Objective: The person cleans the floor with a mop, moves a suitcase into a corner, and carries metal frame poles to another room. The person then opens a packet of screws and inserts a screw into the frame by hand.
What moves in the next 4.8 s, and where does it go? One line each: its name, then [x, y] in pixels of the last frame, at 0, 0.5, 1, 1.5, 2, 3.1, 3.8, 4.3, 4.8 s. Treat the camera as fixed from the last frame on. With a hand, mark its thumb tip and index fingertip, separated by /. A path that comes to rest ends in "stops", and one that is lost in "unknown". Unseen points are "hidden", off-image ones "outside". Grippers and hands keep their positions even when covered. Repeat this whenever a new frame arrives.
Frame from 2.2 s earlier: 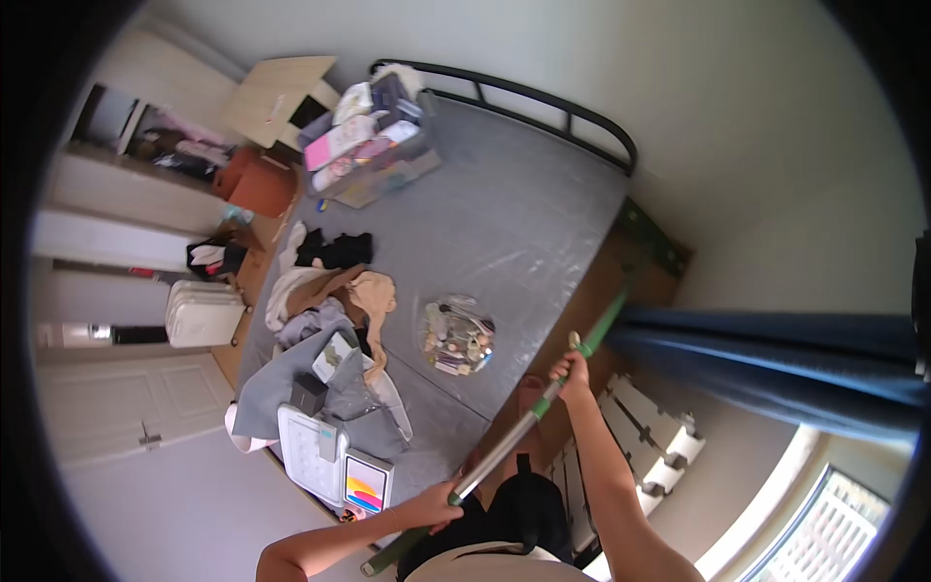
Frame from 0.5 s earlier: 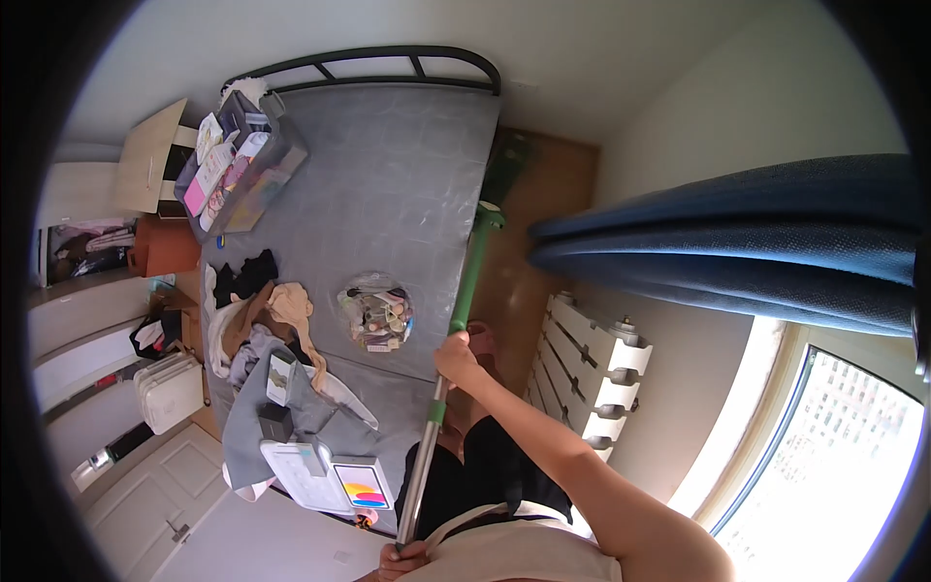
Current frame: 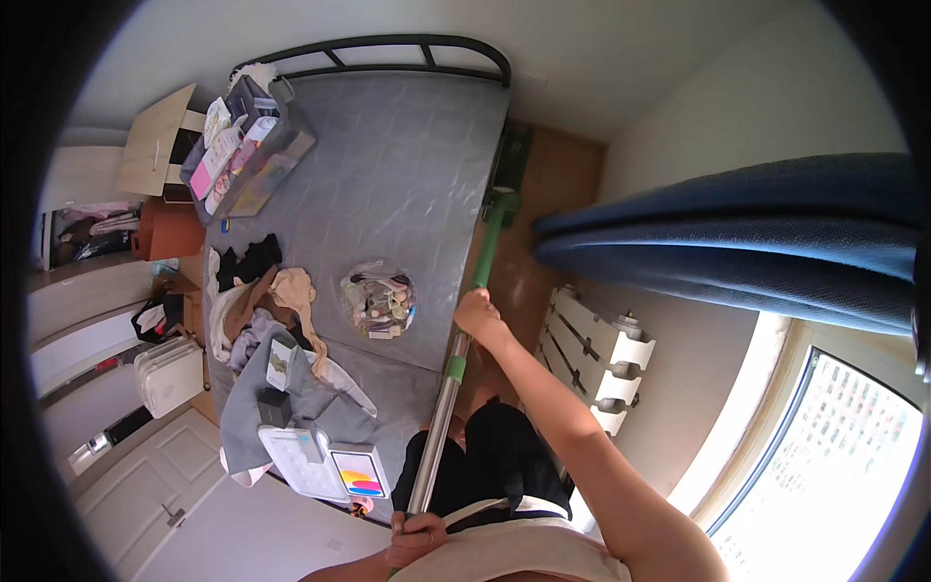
green flat mop: [468, 320] [481, 326] [502, 338] [447, 360] [439, 389] [451, 355] [425, 501] [439, 436] [426, 491]
left hand: [397, 531]/[404, 535] [404, 525]/[410, 529] [433, 520]/[427, 519] [378, 546]/[364, 543] [377, 570]/[374, 562] [425, 509]/[419, 506] outside [416, 539]/[413, 537] outside
right hand: [459, 312]/[479, 301] [472, 310]/[491, 308] [508, 309]/[507, 313] [462, 335]/[457, 335] [446, 353]/[447, 356] [456, 311]/[461, 315] [425, 481]/[427, 485] [447, 385]/[449, 390] [427, 466]/[427, 467]

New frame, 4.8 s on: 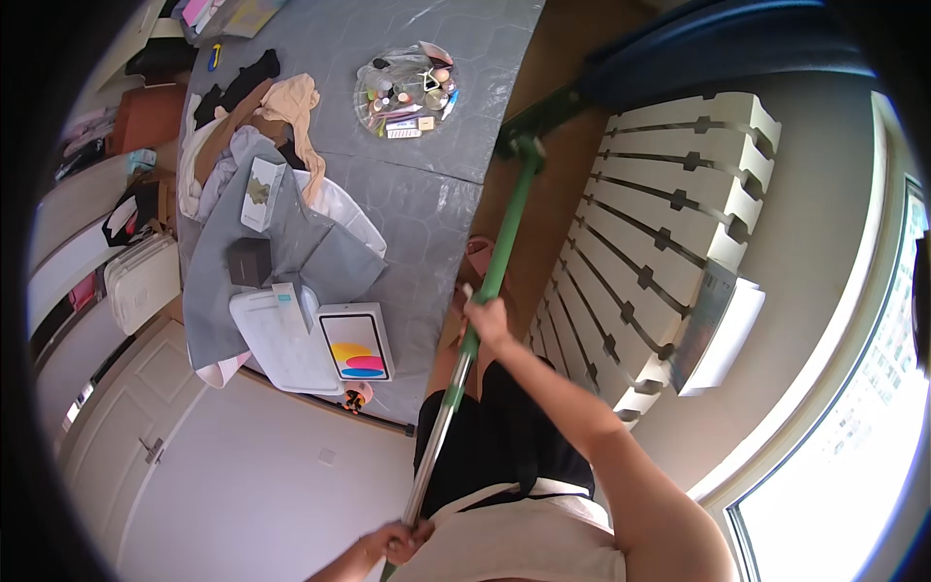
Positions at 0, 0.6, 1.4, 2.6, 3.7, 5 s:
green flat mop: [471, 338] [452, 371] [443, 423] [426, 471] [383, 532] [357, 531]
left hand: [408, 531]/[407, 532] [397, 510]/[392, 505] [409, 527]/[406, 524] [405, 553]/[399, 550] outside [292, 575]/[289, 578]
right hand: [469, 301]/[468, 305] [459, 326]/[462, 329] [455, 360]/[455, 367] [431, 424]/[435, 426] [384, 494]/[386, 495] [358, 501]/[358, 499]

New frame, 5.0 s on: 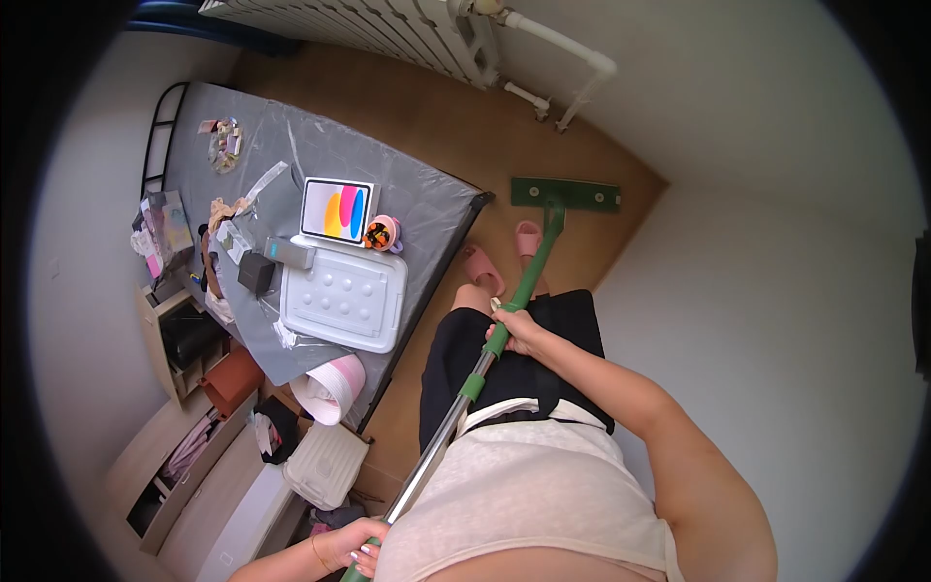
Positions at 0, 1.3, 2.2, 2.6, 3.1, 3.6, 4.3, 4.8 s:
green flat mop: [495, 343] [493, 327] [432, 417] [501, 356] [410, 423] [395, 447] [385, 467] [424, 437]
left hand: [390, 542]/[370, 547] [406, 465]/[398, 456] [368, 521]/[366, 516] [445, 472]/[438, 467] [351, 512]/[344, 512] [360, 531]/[359, 531] [355, 556]/[350, 560] [380, 515]/[373, 521]
right hand: [491, 317]/[493, 318] [517, 269]/[519, 273] [440, 389]/[443, 390] [516, 303]/[522, 305] [419, 396]/[420, 399] [403, 416]/[405, 417] [379, 464]/[379, 468] [431, 407]/[432, 407]

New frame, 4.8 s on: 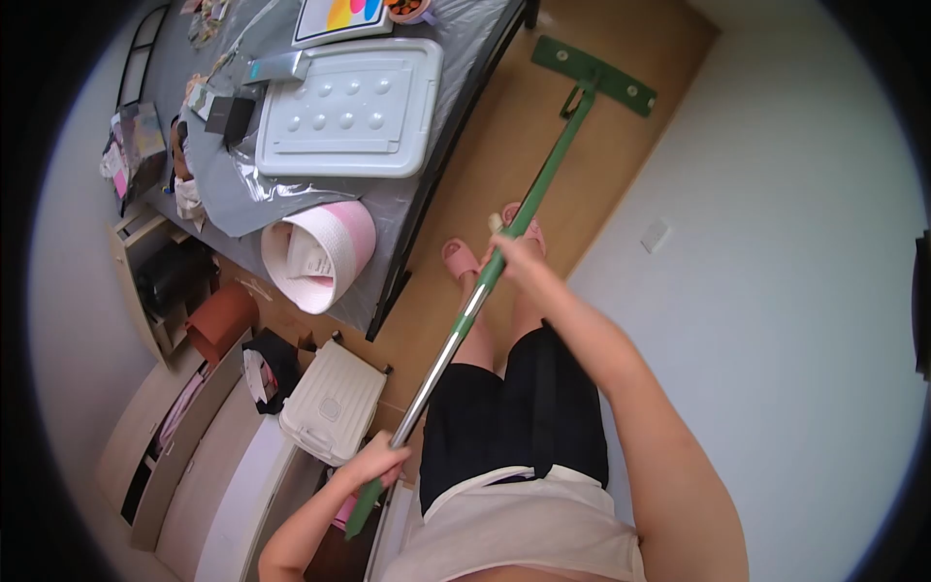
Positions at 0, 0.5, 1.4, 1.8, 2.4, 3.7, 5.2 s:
green flat mop: [486, 282] [492, 312] [484, 330] [372, 428] [382, 389] [408, 424] [343, 480]
left hand: [410, 454]/[395, 466] [419, 465]/[409, 476] [442, 445]/[433, 451] [328, 508]/[325, 513] [367, 469]/[361, 472] [383, 490]/[377, 490] [349, 533]/[347, 534]
right hand: [489, 241]/[492, 242] [496, 268]/[501, 271] [510, 264]/[511, 271] [377, 406]/[377, 410] [398, 340]/[401, 344] [435, 371]/[438, 373] [347, 453]/[349, 455]

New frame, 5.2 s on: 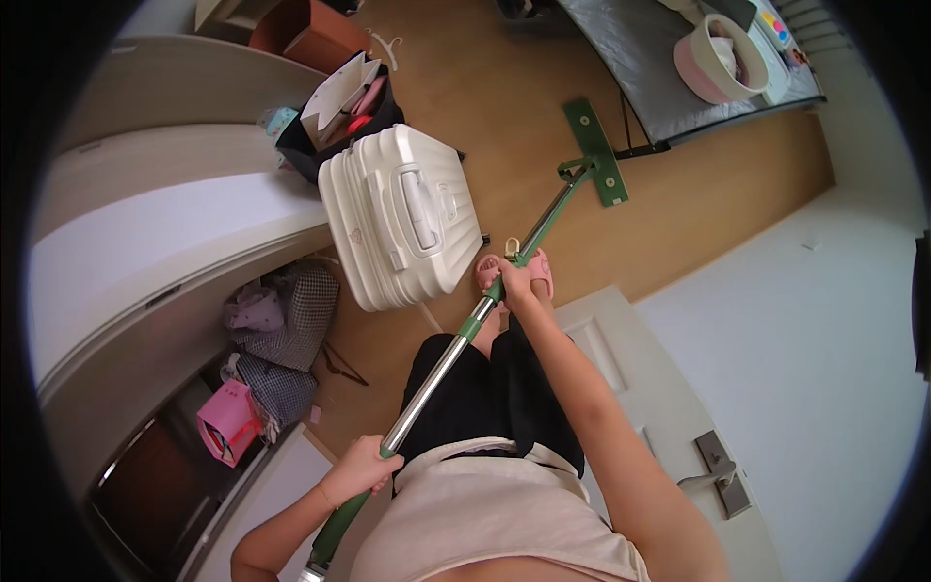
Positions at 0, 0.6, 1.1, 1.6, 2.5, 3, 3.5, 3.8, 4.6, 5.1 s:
green flat mop: [487, 300] [373, 364] [318, 408] [292, 445] [267, 490] [307, 517] [346, 548] [354, 544] [415, 541] [412, 517]
left hand: [397, 462]/[389, 463] [275, 476]/[266, 478] [222, 479]/[218, 477] [216, 514]/[227, 496] [194, 525]/[192, 517] [276, 566]/[277, 566] outside outside [286, 438]/[287, 431] [278, 417]/[280, 409]
right hand: [498, 262]/[498, 268] [405, 323]/[405, 326] [350, 363]/[351, 363] [339, 390]/[340, 391] [294, 438]/[294, 434] [338, 481]/[332, 482] [378, 516]/[370, 514] [386, 522]/[384, 518] [412, 533]/[414, 532] [381, 483]/[380, 482]

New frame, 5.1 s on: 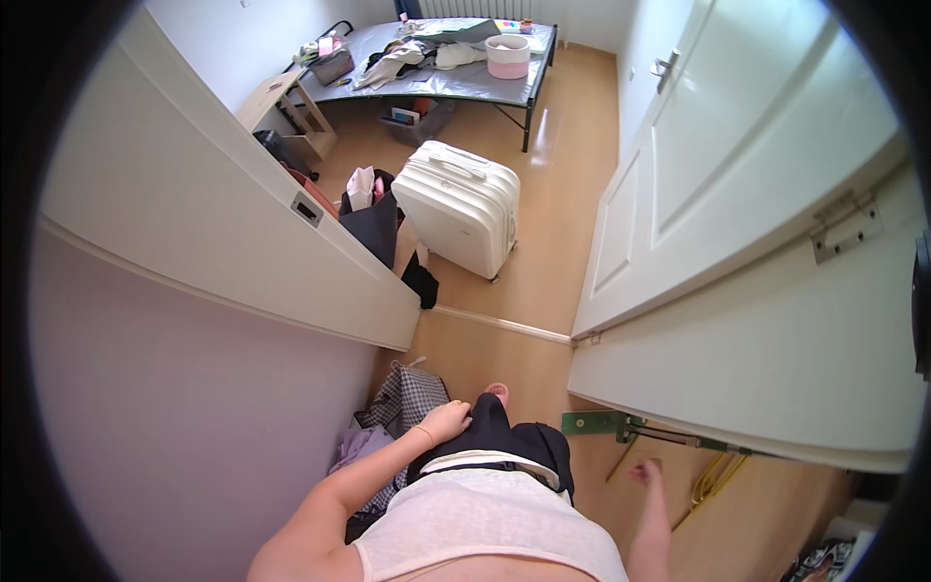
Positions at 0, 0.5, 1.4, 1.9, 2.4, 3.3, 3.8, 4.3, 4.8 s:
white hard-shell suitcase: [457, 208] [457, 208] [456, 194] [470, 192] [513, 166] [581, 117] [592, 111] [594, 87] [598, 68]
left hand: [470, 420]/[466, 414] [446, 309]/[438, 297] [429, 209]/[417, 214] [439, 195]/[424, 202] [488, 159]/[476, 149] [559, 121]/[554, 125] [493, 106]/[491, 111] [550, 87]/[543, 94] [552, 70]/[548, 76]
right hand: [637, 457]/[635, 460] [533, 278]/[534, 275] [472, 186]/[474, 183] [480, 178]/[488, 178] [522, 165]/[529, 167] [596, 119]/[600, 124] [615, 106]/[619, 110] [610, 83]/[615, 87] [607, 60]/[617, 64]

